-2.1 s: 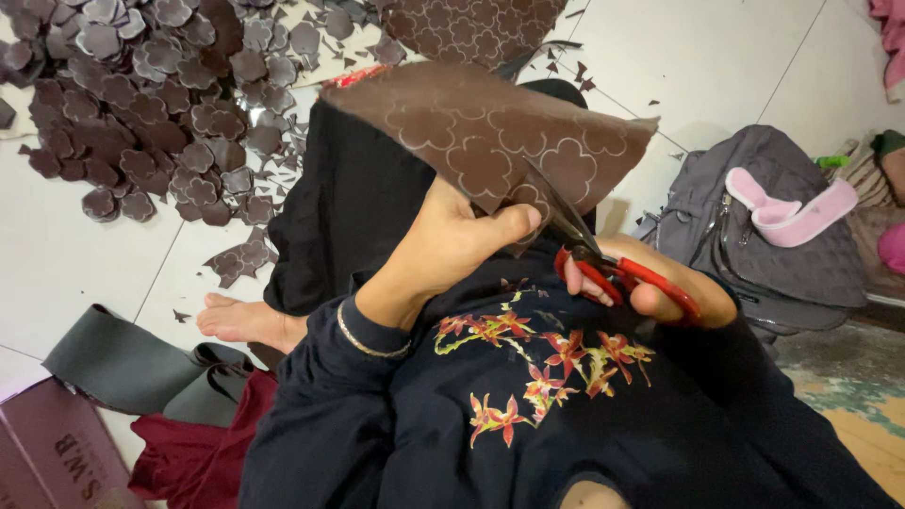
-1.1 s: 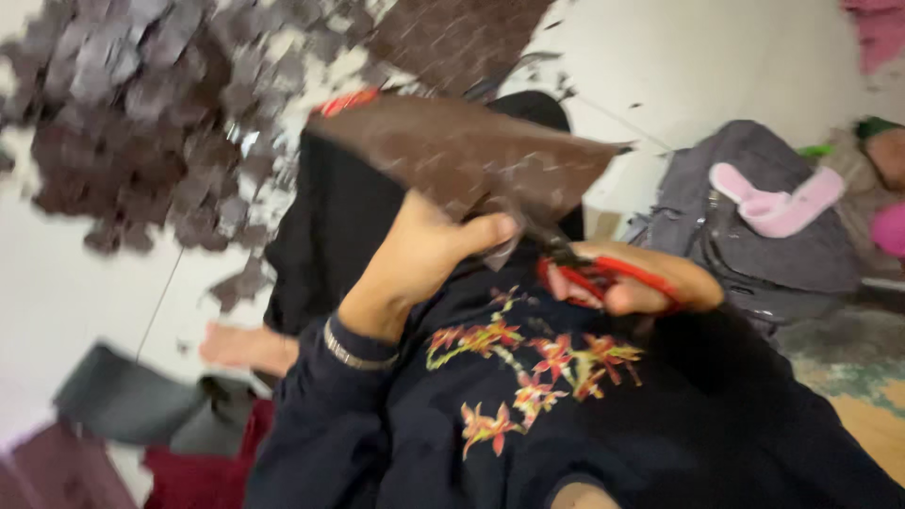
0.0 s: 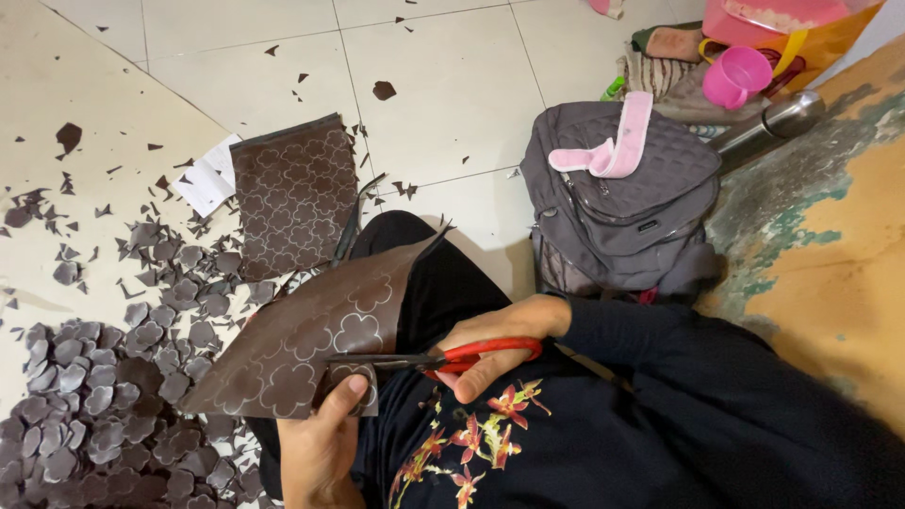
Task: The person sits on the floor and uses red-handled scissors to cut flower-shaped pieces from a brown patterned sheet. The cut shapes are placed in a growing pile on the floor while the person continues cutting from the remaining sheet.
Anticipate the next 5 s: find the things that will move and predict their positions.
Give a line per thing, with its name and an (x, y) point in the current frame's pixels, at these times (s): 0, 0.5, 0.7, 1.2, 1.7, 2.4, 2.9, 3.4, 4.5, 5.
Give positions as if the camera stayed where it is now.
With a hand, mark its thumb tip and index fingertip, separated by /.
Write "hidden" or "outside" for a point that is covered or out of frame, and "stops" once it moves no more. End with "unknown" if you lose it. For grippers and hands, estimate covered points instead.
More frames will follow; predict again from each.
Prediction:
red-handled scissors: (438, 361) (437, 360) (440, 362) (437, 361) (443, 356) (459, 345) (466, 344) (460, 349) (456, 345) (462, 341)
left hand: (356, 383)/(330, 350) (358, 382)/(330, 346) (359, 382)/(332, 347) (362, 380)/(331, 345) (377, 374)/(356, 343) (393, 357)/(369, 328) (390, 368)/(361, 322) (388, 367)/(362, 328) (383, 365)/(354, 329) (380, 368)/(351, 332)
right hand: (468, 404)/(467, 390) (467, 403)/(467, 389) (469, 407)/(469, 392) (471, 405)/(472, 390) (478, 397)/(479, 387) (502, 376)/(487, 366) (504, 376)/(491, 357) (498, 381)/(487, 369) (479, 375)/(486, 364) (475, 362)/(495, 358)

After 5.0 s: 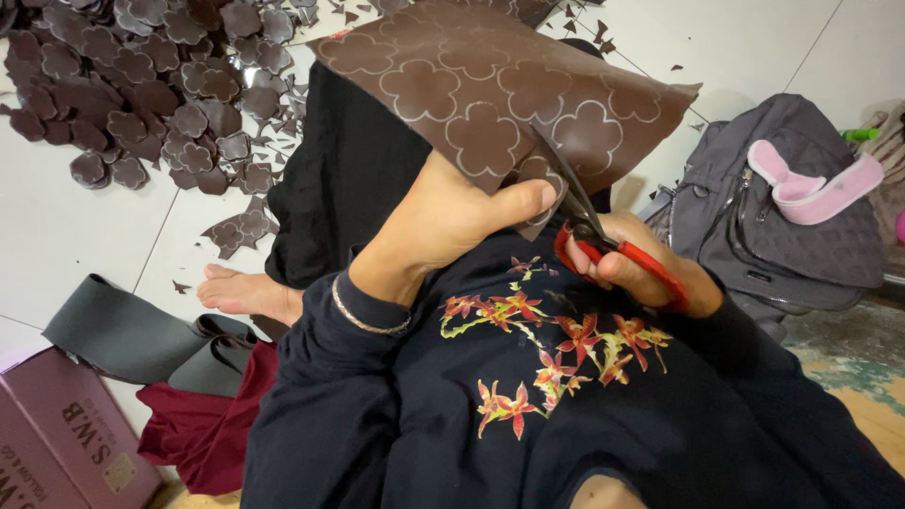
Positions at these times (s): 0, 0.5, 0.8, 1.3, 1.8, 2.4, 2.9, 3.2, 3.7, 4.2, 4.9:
red-handled scissors: (595, 235) (600, 232) (609, 232) (611, 232) (614, 228) (613, 223) (614, 223) (613, 226) (607, 229) (604, 226) (598, 227)
left hand: (546, 193)/(541, 131) (541, 202)/(539, 158) (540, 213)/(543, 171) (536, 216)/(546, 152) (531, 204)/(543, 142) (520, 197)/(533, 137) (516, 189)/(531, 124) (511, 191)/(530, 131) (508, 190)/(527, 120) (512, 189)/(525, 121) (515, 181)/(533, 129)
right hand: (614, 265)/(593, 272) (622, 269)/(612, 269) (632, 272)/(625, 266) (632, 269)/(635, 266) (669, 271)/(608, 267) (643, 271)/(598, 261) (628, 263)/(605, 259) (629, 266)/(606, 262) (623, 268)/(591, 263) (612, 262)/(601, 262) (626, 251)/(604, 277)

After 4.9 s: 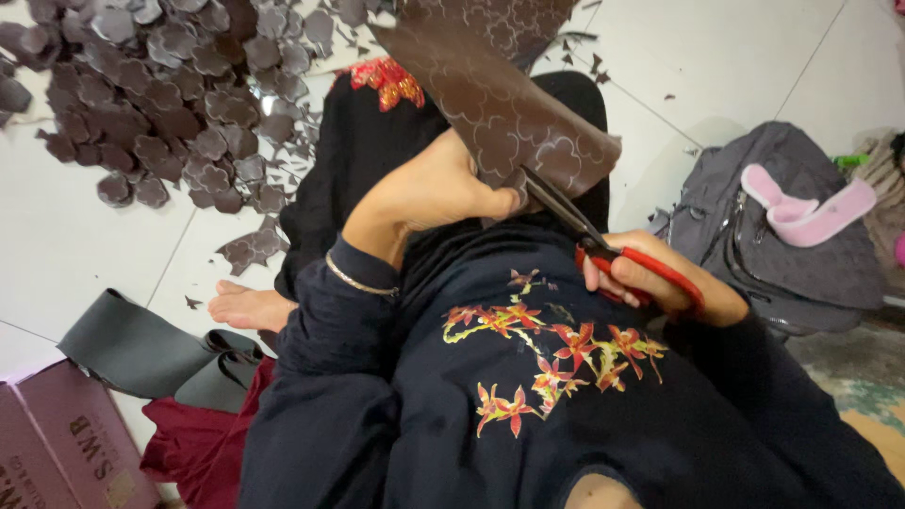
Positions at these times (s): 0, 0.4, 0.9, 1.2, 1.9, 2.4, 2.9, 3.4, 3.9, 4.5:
red-handled scissors: (594, 243) (594, 242) (638, 174) (631, 171) (627, 172) (628, 171) (631, 172) (655, 164) outside outside
brown flower-patterned sheet: (498, 110) (482, 110) (266, 20) outside outside outside outside outside outside outside
left hand: (514, 200)/(531, 151) (491, 176)/(499, 122) (342, 91)/outside (206, 72)/outside (107, 204)/(54, 192) (5, 316)/outside outside outside outside outside
right hand: (620, 266)/(601, 292) (632, 267)/(594, 270) (620, 168)/(649, 163) (614, 173)/(652, 159) (610, 178)/(646, 162) (611, 175)/(648, 159) (614, 171)/(652, 159) (646, 152)/(674, 143) outside outside

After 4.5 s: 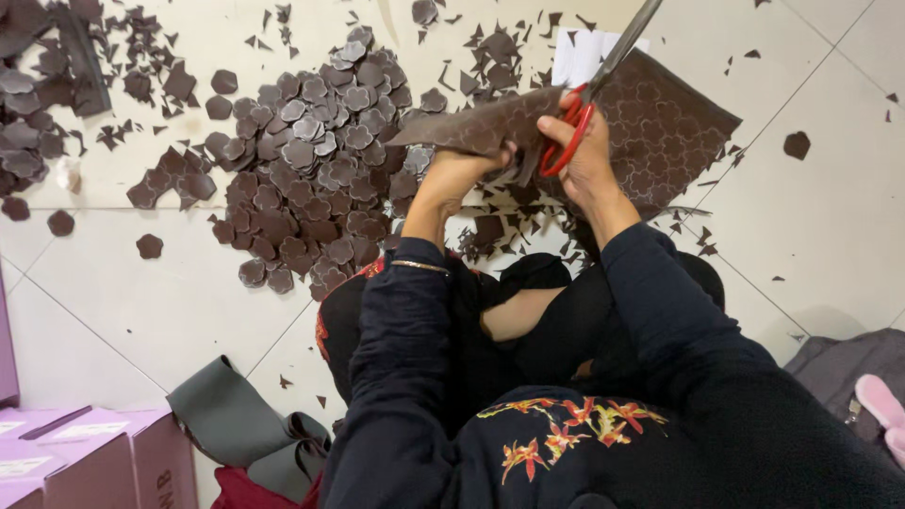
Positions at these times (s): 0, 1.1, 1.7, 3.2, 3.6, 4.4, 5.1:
red-handled scissors: (587, 96) (505, 181) stops
brown flower-patterned sheet: (488, 127) (456, 106) (426, 103) (462, 108) stops
left hand: (508, 155)/(504, 130) (428, 124)/(422, 110) (429, 128)/(414, 117) (446, 126)/(433, 100) (450, 128)/(436, 101) (451, 131)/(433, 94) (453, 131)/(432, 94)
right hand: (544, 123)/(565, 105) (502, 194)/(514, 210) (514, 192)/(523, 212) (507, 182)/(516, 210) (514, 179)/(531, 211) (511, 179)/(520, 217) (508, 180)/(516, 216)

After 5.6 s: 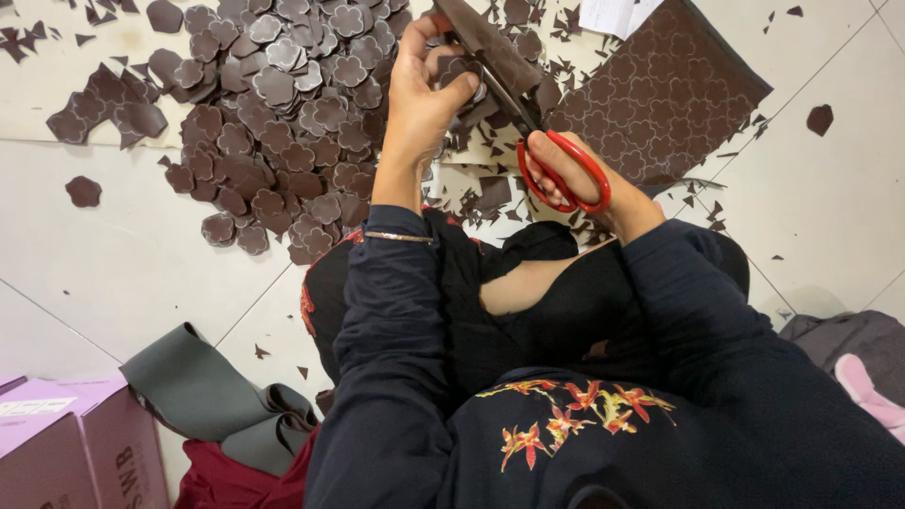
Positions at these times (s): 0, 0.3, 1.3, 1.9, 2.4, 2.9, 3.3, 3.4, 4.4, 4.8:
red-handled scissors: (532, 130) (539, 122) (551, 115) (550, 121) (552, 123) (551, 124) (546, 125) stops
brown flower-patterned sheet: (488, 42) (485, 39) (372, 91) stops
small brown flower cutout: hidden (456, 67) (499, 61) (501, 67) stops
left hand: (474, 81)/(455, 22) (470, 73)/(442, 28) (518, 67)/(503, 85) (518, 74)/(494, 98) (515, 77)/(502, 91) (509, 80)/(504, 86) (508, 75)/(506, 81) (510, 73)/(507, 79) (503, 69)/(487, 90) (505, 73)/(491, 95)
right hand: (534, 131)/(546, 177) (549, 129)/(539, 168) (574, 142)/(521, 137) (575, 144)/(527, 149) (580, 141)/(541, 156) (578, 151)/(553, 161) (567, 147)/(552, 162) (566, 145)/(551, 162) (556, 144)/(520, 135) (555, 147)/(524, 144)

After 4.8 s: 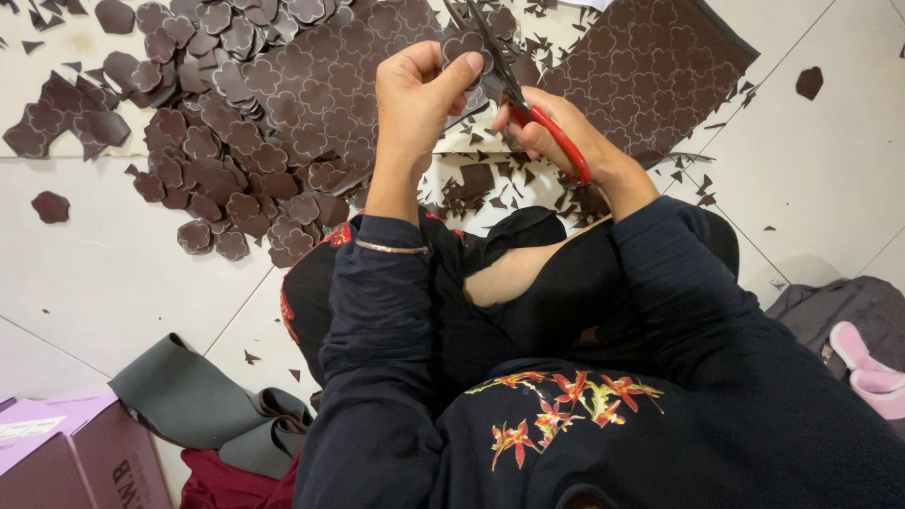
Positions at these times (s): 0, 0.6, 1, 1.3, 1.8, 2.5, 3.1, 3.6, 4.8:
left hand: (475, 56)/(462, 80) (474, 57)/(460, 81) (479, 51)/(460, 83) (473, 54)/(462, 75) (467, 69)/(457, 76) (471, 70)/(468, 73) (475, 74)/(469, 80) (477, 77)/(472, 59) (476, 65)/(472, 70)
right hand: (530, 132)/(502, 129) (538, 128)/(518, 138) (531, 123)/(520, 136) (537, 121)/(530, 139) (549, 126)/(549, 144) (533, 133)/(510, 130) (541, 129)/(523, 140) (536, 122)/(508, 123) (541, 124)/(516, 137)

